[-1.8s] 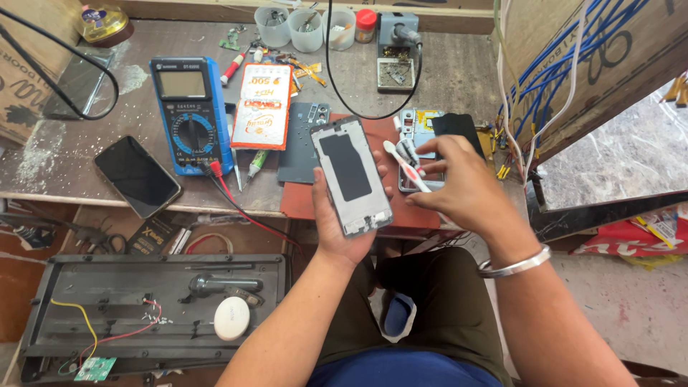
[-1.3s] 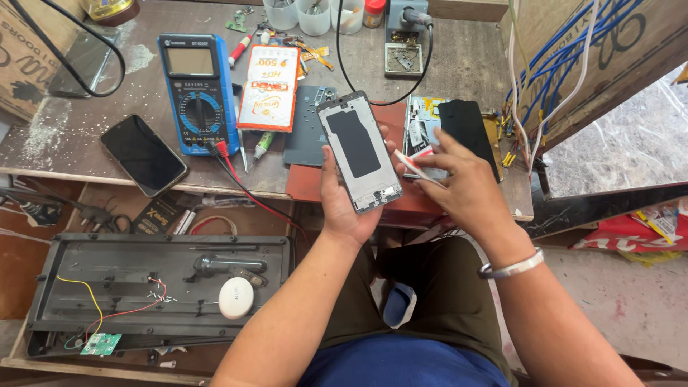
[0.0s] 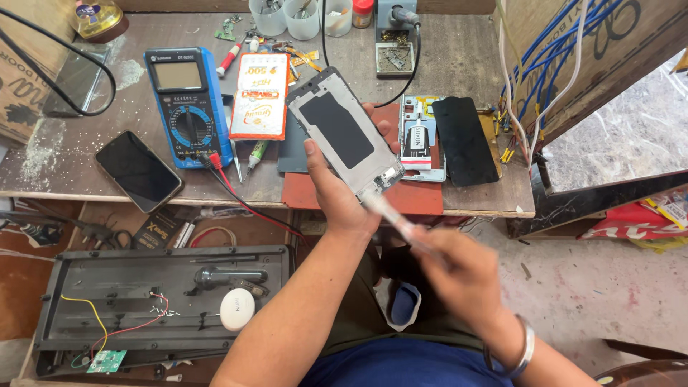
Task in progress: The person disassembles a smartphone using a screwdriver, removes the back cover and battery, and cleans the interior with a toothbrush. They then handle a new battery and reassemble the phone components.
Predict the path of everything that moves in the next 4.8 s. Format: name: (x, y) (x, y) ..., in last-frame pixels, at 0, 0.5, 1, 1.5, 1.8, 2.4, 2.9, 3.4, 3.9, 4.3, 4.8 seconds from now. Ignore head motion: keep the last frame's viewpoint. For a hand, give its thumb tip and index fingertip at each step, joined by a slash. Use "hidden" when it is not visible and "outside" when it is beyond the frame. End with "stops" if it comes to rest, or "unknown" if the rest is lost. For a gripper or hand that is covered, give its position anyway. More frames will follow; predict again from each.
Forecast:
opened smartphone chassis: (345, 134) (344, 133) (381, 159) (392, 177) (387, 175) (399, 174) (398, 170) (395, 170) (398, 177) (402, 180) (399, 174)
pink and white toothbrush: (414, 235) (438, 207) (435, 181) (463, 146) (465, 173) (422, 175) (416, 181) (412, 178) (475, 170) (471, 151) (433, 164)
left hand: (305, 140)/(350, 105) (303, 138)/(350, 103) (378, 163)/(381, 137) (388, 180)/(398, 148) (385, 180)/(390, 152) (397, 189)/(394, 169) (395, 189)/(389, 164) (393, 188)/(389, 166) (397, 188)/(402, 155) (401, 190)/(404, 162) (399, 188)/(399, 165)
right hand: (426, 244)/(426, 231) (439, 221)/(441, 205) (450, 203)/(447, 185) (481, 170)/(475, 149) (470, 185)/(467, 165) (432, 194)/(433, 177) (430, 193)/(429, 173) (432, 195)/(429, 171) (493, 186)/(476, 173) (478, 166)/(486, 155) (446, 176)/(448, 160)

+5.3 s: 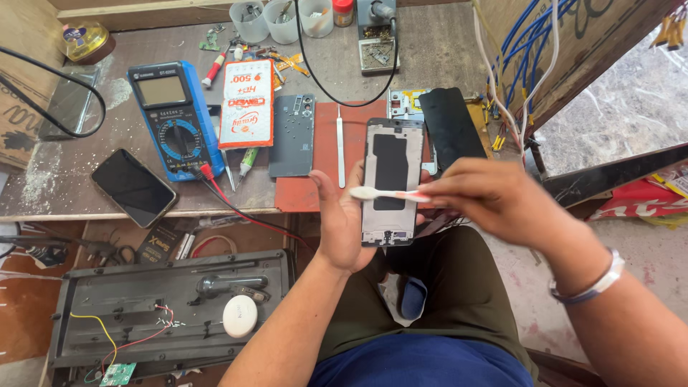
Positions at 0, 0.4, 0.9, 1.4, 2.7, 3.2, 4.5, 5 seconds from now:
opened smartphone chassis: (391, 182) (383, 177) (371, 166) (328, 152) (361, 175) (361, 186) (352, 194) (360, 169)
pink and white toothbrush: (417, 197) (421, 212) (414, 205) (416, 222) (435, 213) (484, 140) (477, 125) (477, 125)
left hand: (312, 175)/(392, 153) (286, 169)/(388, 143) (280, 171)/(364, 124) (279, 167)/(326, 118) (365, 182)/(365, 145) (339, 180)/(367, 170) (319, 179)/(390, 168) (337, 163)/(386, 144)
right hand: (448, 199)/(429, 186) (448, 205)/(424, 198) (430, 224)/(422, 210) (425, 245)/(418, 235) (450, 215)/(447, 201) (490, 161)/(495, 146) (397, 205)/(396, 215) (360, 198)/(365, 143)

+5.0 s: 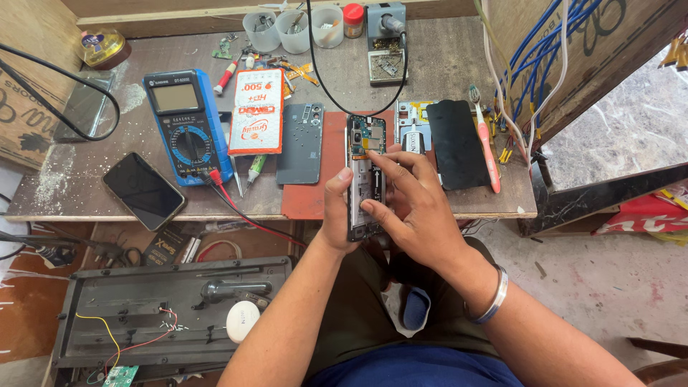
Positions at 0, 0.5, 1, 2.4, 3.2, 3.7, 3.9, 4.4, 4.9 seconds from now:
opened smartphone chassis: (367, 178) (365, 181) (368, 181) (357, 178) (341, 175) (365, 161) (383, 155) (366, 173) (369, 173)
left hand: (344, 172)/(393, 154) (341, 172)/(388, 166) (347, 172)/(391, 168) (329, 165)/(378, 162) (307, 162)/(371, 141) (379, 160)/(362, 139) (398, 161)/(363, 136) (291, 106)/(263, 79) (290, 103)/(255, 73)
right hand: (366, 207)/(372, 153) (365, 208)/(370, 158) (368, 208)/(374, 158) (365, 213)/(371, 153) (465, 191)/(465, 193) (430, 218)/(431, 186) (397, 201)/(399, 163) (382, 203)/(375, 177) (384, 197)/(374, 177)

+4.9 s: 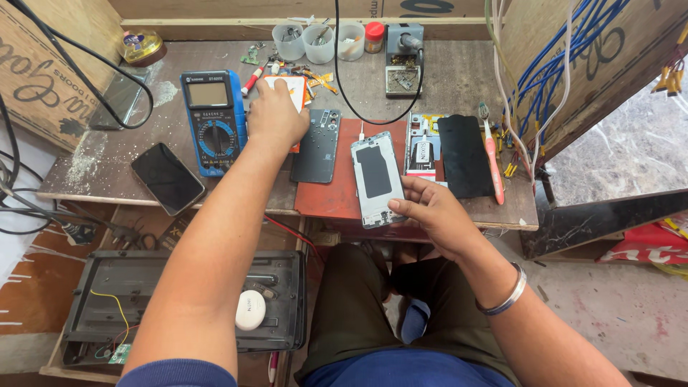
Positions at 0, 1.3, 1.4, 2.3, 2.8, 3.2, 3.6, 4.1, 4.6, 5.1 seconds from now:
orange and white screen box: (282, 108) (334, 174) (337, 173) (344, 165) (343, 168) (331, 165) (293, 147) (287, 96) (281, 109) (281, 109)
white-backed replacement screen: hidden hidden hidden (394, 192) (395, 197) (395, 204) (417, 214) (430, 228) (416, 221) (402, 230)
left hand: (309, 109)/(279, 79) (312, 163)/(318, 159) (317, 163)/(319, 159) (328, 156)/(318, 160) (329, 159)/(311, 162) (307, 151)/(310, 156) (278, 132)/(274, 133) (312, 99)/(287, 60) (395, 232)/(386, 207) (385, 247)/(384, 226)
right hand: (392, 203)/(383, 184) (393, 202)/(405, 173) (396, 203)/(408, 173) (400, 200)/(399, 186) (394, 205)/(396, 192) (418, 216)/(430, 211) (480, 231)/(497, 231) (464, 266)/(454, 226) (435, 268)/(427, 224) (455, 240)/(422, 233)

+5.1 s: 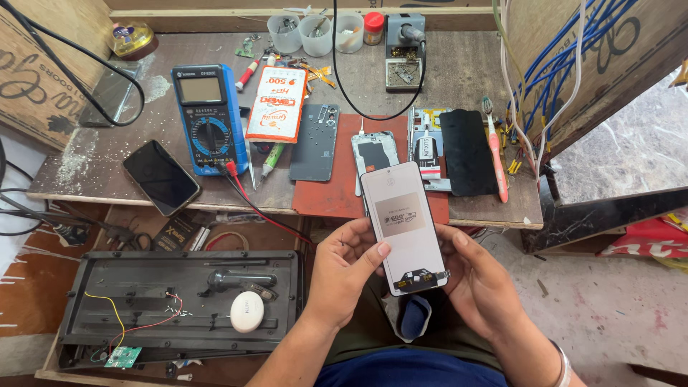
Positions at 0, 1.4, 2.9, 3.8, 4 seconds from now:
white-backed replacement screen: (403, 228) (397, 244) (407, 277) stops
left hand: (385, 246)/(384, 224) (362, 231)/(408, 222) (372, 251)/(428, 254) (380, 256)/(432, 258) (380, 255)/(433, 258)
right hand: (458, 238)/(423, 231) (409, 258)/(397, 232) (408, 250)/(392, 225) (415, 246)/(408, 237) (415, 245)/(408, 235)

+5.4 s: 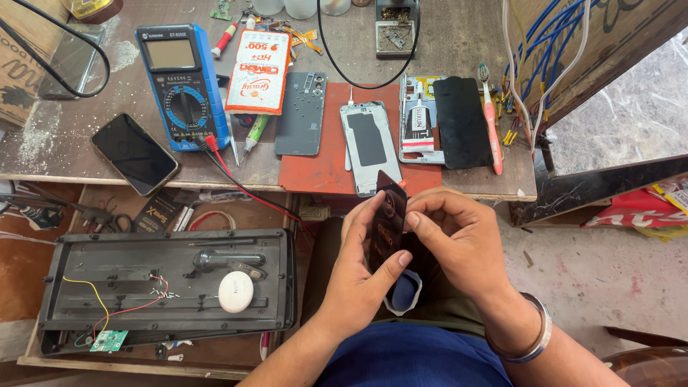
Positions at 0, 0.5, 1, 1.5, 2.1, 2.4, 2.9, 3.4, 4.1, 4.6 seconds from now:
white-backed replacement screen: (387, 228) (387, 228) (387, 233) (387, 239) (368, 230) (352, 218) (347, 217) (351, 220) (387, 176) (406, 151)
clear protective film: hidden hidden (400, 217) (404, 224) (425, 237) (418, 215) (486, 147) (610, 165) hidden hidden
left hand: (406, 256)/(382, 195) (408, 257)/(383, 196) (408, 261)/(386, 199) (374, 245)/(382, 200) (335, 231)/(377, 187) (320, 220)/(359, 177) (315, 217)/(351, 177) (316, 217)/(352, 178) (370, 178)/(391, 151) (354, 157)/(337, 131)
right hand: (413, 219)/(410, 212) (412, 218)/(408, 214) (412, 217)/(410, 217) (419, 211)/(415, 211) (449, 199)/(445, 203) (455, 220)/(451, 222) (533, 145)/(524, 145) (653, 128)/(642, 138) (427, 197)/(410, 191) (413, 162)/(401, 147)

